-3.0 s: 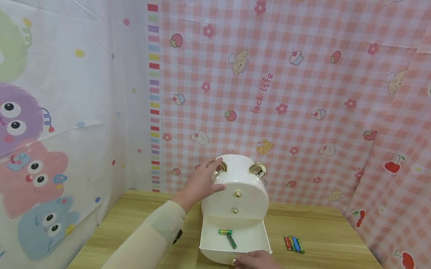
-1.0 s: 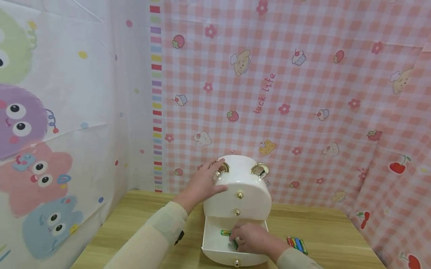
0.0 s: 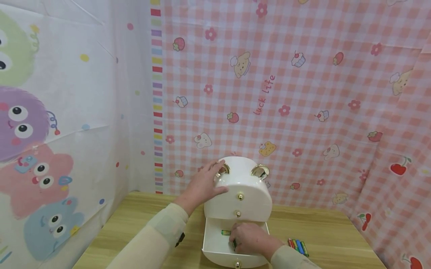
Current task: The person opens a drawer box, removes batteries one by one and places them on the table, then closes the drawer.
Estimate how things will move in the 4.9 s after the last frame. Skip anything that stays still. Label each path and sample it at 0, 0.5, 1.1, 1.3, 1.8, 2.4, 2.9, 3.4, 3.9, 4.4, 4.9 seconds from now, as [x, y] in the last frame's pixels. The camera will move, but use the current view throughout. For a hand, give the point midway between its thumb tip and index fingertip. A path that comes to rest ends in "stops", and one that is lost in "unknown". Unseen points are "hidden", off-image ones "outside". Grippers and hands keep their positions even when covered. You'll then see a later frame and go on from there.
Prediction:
dark green and black battery: [234, 243] [233, 241] [234, 241] [235, 241] [236, 240] [240, 239] [244, 237] [260, 233] [280, 228] [284, 226] [297, 225]
right hand: [233, 242] [232, 242] [232, 244] [232, 243] [233, 243] [237, 240] [240, 237] [254, 232] [272, 228] [276, 225] [287, 223]

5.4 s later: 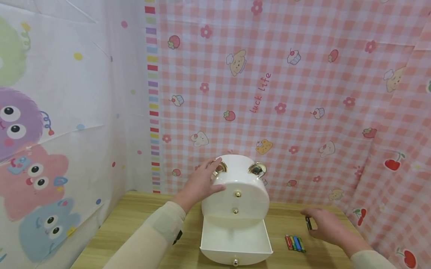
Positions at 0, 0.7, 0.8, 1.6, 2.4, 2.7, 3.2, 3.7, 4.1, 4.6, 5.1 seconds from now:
dark green and black battery: [308, 223] [319, 230] [319, 231] [312, 240] [308, 243] stops
right hand: [298, 220] [309, 225] [310, 226] [303, 234] [299, 236] stops

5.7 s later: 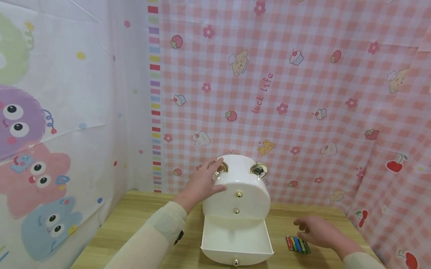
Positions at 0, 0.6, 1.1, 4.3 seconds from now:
right hand: [290, 226] [264, 224] [240, 228] [231, 239]

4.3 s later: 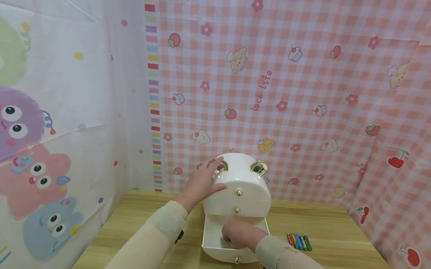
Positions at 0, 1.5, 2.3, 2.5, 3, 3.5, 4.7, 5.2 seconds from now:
green and gold battery: [229, 241] [249, 231] [270, 229] [276, 230] [292, 231] [307, 227] [320, 234] [316, 237]
right hand: [232, 237] [245, 226] [265, 226] [271, 228] [285, 230] [298, 226] [310, 232] [307, 234]

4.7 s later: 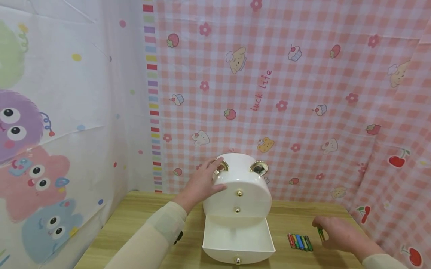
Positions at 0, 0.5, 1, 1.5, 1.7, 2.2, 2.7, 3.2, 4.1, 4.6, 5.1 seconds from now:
green and gold battery: [321, 234] [317, 238] [316, 241] [313, 242] stops
right hand: [311, 232] [308, 234] [306, 237] [306, 237] [306, 236] [305, 236] [304, 237] [304, 238] [304, 230] [305, 231] [301, 229]

